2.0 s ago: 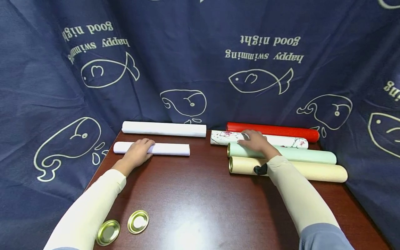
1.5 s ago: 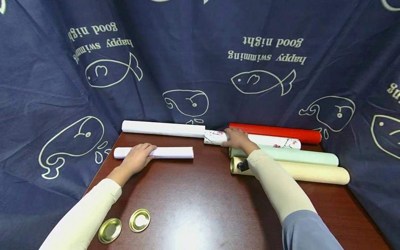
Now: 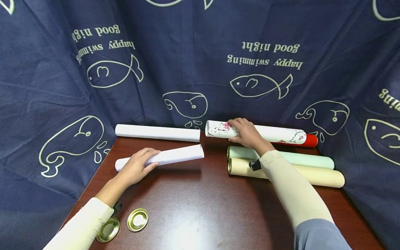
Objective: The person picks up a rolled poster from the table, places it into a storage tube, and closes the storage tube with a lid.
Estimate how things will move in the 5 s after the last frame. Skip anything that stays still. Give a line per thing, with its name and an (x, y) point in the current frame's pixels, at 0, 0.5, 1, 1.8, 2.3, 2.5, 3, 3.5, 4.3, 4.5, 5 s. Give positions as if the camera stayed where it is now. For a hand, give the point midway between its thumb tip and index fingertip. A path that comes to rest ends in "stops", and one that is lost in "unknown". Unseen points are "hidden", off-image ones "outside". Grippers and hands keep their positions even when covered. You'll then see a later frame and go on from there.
rolled white poster: (160, 158) (159, 160) (168, 169) (179, 183) (189, 186) (188, 183) (192, 184) (208, 191) hidden hidden hidden
white floral storage tube: (256, 133) (277, 149) (281, 174) (271, 186) (272, 188) (277, 189) (275, 190) (271, 191) stops
left hand: (162, 158) (161, 161) (170, 171) (192, 185) (199, 191) (178, 184) (179, 184) (211, 195) (167, 211) (158, 219) (155, 222)
right hand: (232, 131) (247, 148) (252, 174) (240, 188) (240, 190) (244, 189) (244, 190) (242, 193) (246, 191) stops

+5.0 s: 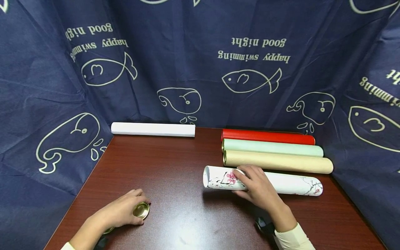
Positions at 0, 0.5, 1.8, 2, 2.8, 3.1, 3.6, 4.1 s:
white floral storage tube: (262, 182) (259, 183) (255, 184) (255, 184) (270, 177) (283, 175) (280, 167) (278, 161)
gold metal lid: (141, 211) (172, 188) (197, 184) (197, 184) (214, 174) (226, 170) (225, 163) (225, 158)
left hand: (151, 214) (180, 191) (204, 186) (206, 187) (196, 179) (169, 170) (160, 138) (155, 132)
right hand: (237, 182) (233, 186) (228, 188) (227, 188) (242, 179) (252, 173) (250, 167) (250, 160)

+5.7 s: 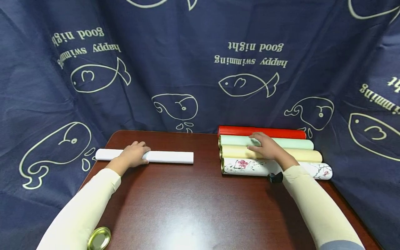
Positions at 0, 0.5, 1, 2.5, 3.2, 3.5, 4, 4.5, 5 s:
rolled white poster: (145, 156) (145, 162) (145, 165) (142, 170) (145, 170) (145, 170) (149, 171) (155, 176) (159, 179)
red storage tube: (262, 132) (262, 132) (260, 133) (230, 129) (264, 132) (278, 149) (285, 172) (279, 178) (273, 182)
left hand: (153, 157) (152, 165) (149, 167) (150, 173) (153, 172) (153, 172) (153, 174) (159, 179) (176, 181)
right hand: (252, 142) (239, 131) (226, 131) (200, 125) (222, 132) (234, 148) (242, 169) (236, 179) (229, 183)

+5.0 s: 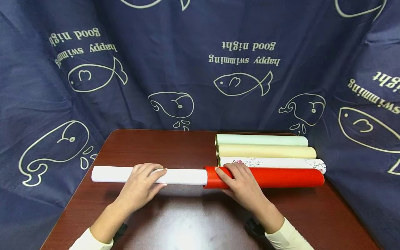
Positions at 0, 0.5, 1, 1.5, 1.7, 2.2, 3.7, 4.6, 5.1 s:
rolled white poster: (152, 175) (165, 182) (171, 184) (173, 182) (174, 184) (187, 190) hidden hidden hidden
gold metal lid: (100, 234) (100, 234) (100, 234) (100, 234) (100, 234) (100, 234) hidden (103, 231) (142, 201)
left hand: (171, 178) (196, 185) (196, 189) (153, 182) (154, 185) (186, 191) (158, 188) (116, 235) (153, 201)
right hand: (222, 180) (217, 185) (219, 186) (222, 186) (221, 186) (217, 188) (222, 185) (224, 180) (222, 181)

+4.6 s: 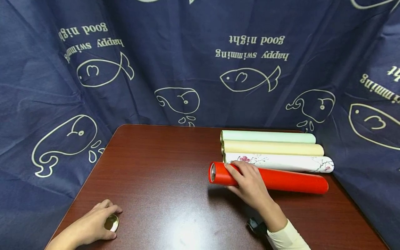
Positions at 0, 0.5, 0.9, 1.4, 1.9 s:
gold metal lid: (111, 223) (149, 194) (194, 176) (206, 178) (205, 183)
left hand: (123, 227) (160, 195) (202, 178) (213, 179) (211, 184)
right hand: (230, 176) (227, 177) (225, 179) (223, 183) (221, 187)

